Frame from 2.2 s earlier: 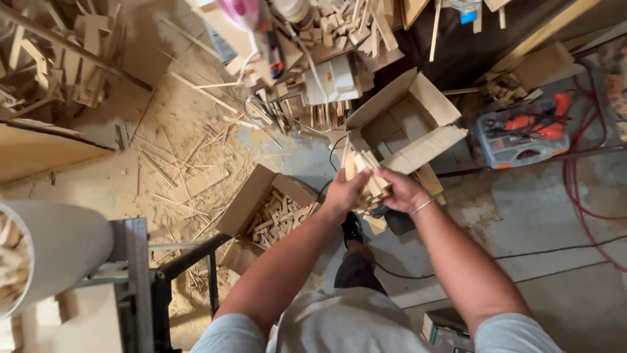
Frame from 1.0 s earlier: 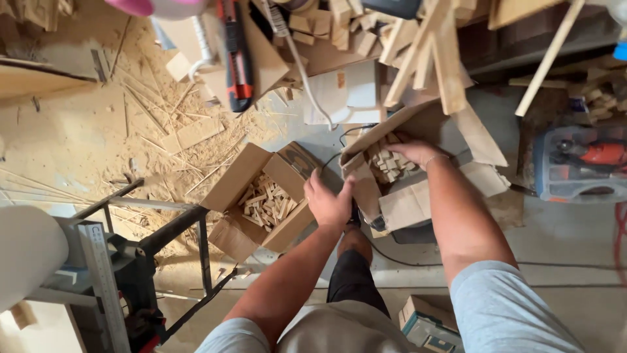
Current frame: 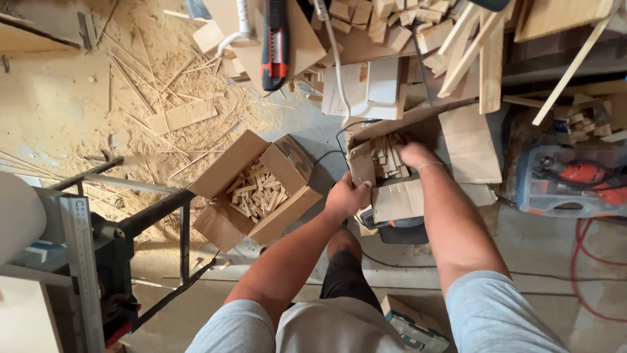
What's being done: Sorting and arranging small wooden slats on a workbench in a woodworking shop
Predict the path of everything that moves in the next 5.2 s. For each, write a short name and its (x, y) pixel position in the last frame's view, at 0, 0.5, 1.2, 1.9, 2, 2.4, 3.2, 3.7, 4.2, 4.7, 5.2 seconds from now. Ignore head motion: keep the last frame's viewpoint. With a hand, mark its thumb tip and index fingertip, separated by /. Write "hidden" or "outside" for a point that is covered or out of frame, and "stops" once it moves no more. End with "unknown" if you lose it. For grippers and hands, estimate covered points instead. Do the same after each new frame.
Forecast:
worn cardboard box with pale flaps: (416, 162) (407, 138) stops
left hand: (370, 184)/(359, 179) (283, 231)/(277, 221) outside outside outside outside outside outside outside outside outside
right hand: (389, 141)/(403, 144) (397, 146)/(409, 144) (259, 214)/(263, 204) outside outside outside outside outside outside/(22, 345) outside outside/(14, 341)

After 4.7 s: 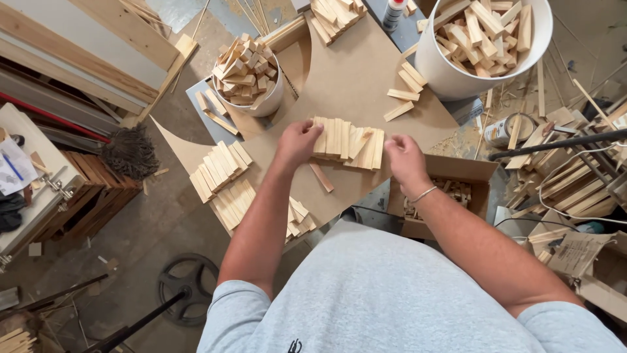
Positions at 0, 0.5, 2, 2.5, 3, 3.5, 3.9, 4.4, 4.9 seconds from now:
long stack of wooden slats: (345, 142) (344, 141) (351, 141) (347, 122) (347, 126) (357, 112) (379, 141) (541, 228) outside
left hand: (320, 126)/(311, 125) (329, 130)/(304, 134) (362, 125)/(352, 131) (360, 137)/(338, 106) (353, 162)/(333, 108) (352, 143)/(343, 99) (378, 141)/(374, 128) (530, 234)/(512, 210) outside
right hand: (385, 144)/(390, 139) (371, 138)/(380, 139) (330, 128)/(355, 131) (348, 107)/(353, 106) (339, 155)/(358, 105) (334, 131)/(356, 95) (362, 126)/(356, 134) (529, 205)/(505, 206) outside

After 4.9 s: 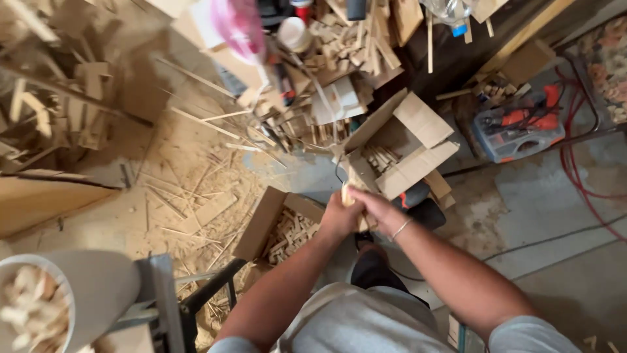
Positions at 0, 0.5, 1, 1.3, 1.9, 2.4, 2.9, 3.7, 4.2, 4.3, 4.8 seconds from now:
worn cardboard box with pale flaps: (397, 145) (397, 145) (397, 145) (397, 145) (414, 155) (409, 144) (401, 147) (401, 147) (401, 147) (401, 147) hidden
long stack of wooden slats: (353, 201) (395, 131) (405, 122) (410, 126) (419, 135) (420, 129) (410, 125) (396, 140) (396, 153) (396, 153) hidden
left hand: (363, 205)/(350, 200) (399, 139)/(391, 145) (410, 139)/(414, 148) (413, 135)/(417, 146) (411, 135)/(409, 150) (422, 135)/(404, 148) (414, 148)/(399, 146) (390, 149)/(390, 148) (326, 244)/(327, 242) (318, 271)/(321, 270) outside
right hand: (343, 194)/(342, 198) (380, 116)/(391, 127) (397, 116)/(407, 117) (413, 127)/(415, 122) (442, 125)/(446, 127) (446, 123)/(459, 112) (390, 132)/(395, 138) (398, 137)/(396, 143) (374, 228)/(379, 227) (362, 257)/(364, 254) outside

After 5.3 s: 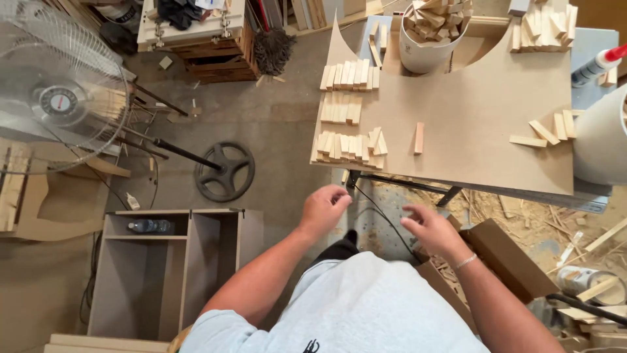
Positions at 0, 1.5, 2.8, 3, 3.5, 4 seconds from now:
wide stack of pale wooden slats: (350, 76) (348, 72) (347, 82) (342, 86) (354, 94) (354, 99)
short stack of wooden slats: (341, 108) (346, 103) (346, 136) (346, 136) (346, 136) hidden
left hand: (350, 197)/(348, 194) (319, 69)/(317, 64) (337, 72)/(322, 70) (331, 78)/(320, 73) (348, 81)/(340, 78) (353, 83)/(351, 88)
right hand: (398, 225)/(398, 211) (331, 113)/(358, 92) (349, 69)/(372, 72) (343, 70)/(365, 78) (352, 76)/(369, 87) (354, 70)/(360, 83)

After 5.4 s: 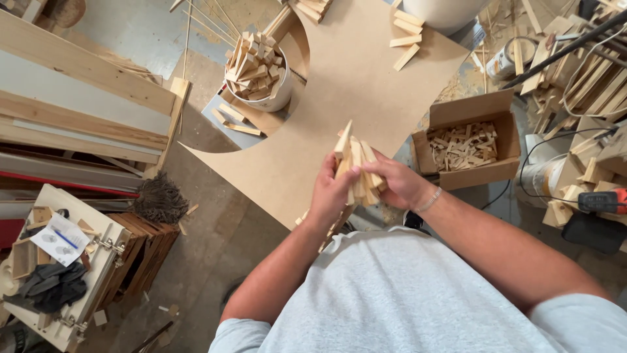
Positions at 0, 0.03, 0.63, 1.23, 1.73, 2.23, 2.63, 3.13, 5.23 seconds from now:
wide stack of pale wooden slats: (357, 169) (355, 166) (321, 191) (423, 185) (477, 152) (440, 148) (442, 148) (441, 145) hidden
left hand: (362, 170)/(347, 147) (357, 163)/(345, 143) (312, 176)/(305, 167) (429, 185)/(400, 158) (477, 146)/(466, 144) (459, 153)/(453, 153) (427, 185)/(426, 187) (373, 165)/(364, 163) (321, 181)/(316, 197)
right hand: (358, 165)/(348, 142) (354, 158)/(345, 141) (314, 180)/(310, 174) (424, 179)/(405, 175) (473, 144)/(463, 151) (437, 150)/(439, 149) (444, 157)/(440, 146) (438, 155)/(439, 151) unknown

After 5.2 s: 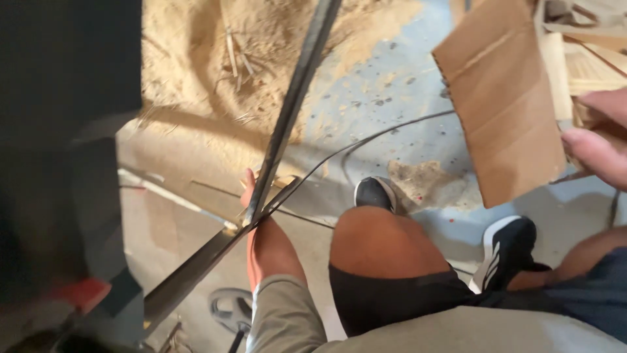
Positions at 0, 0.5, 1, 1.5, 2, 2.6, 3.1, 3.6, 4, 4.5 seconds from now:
wide stack of pale wooden slats: hidden hidden (572, 82) outside (578, 54) hidden hidden hidden hidden hidden
single small wooden slat: (282, 183) (254, 193) (284, 197) (350, 204) hidden hidden hidden hidden hidden hidden
left hand: (251, 168)/(260, 189) (267, 187)/(269, 193) (295, 213)/(295, 210) (378, 204)/(369, 208) outside unknown

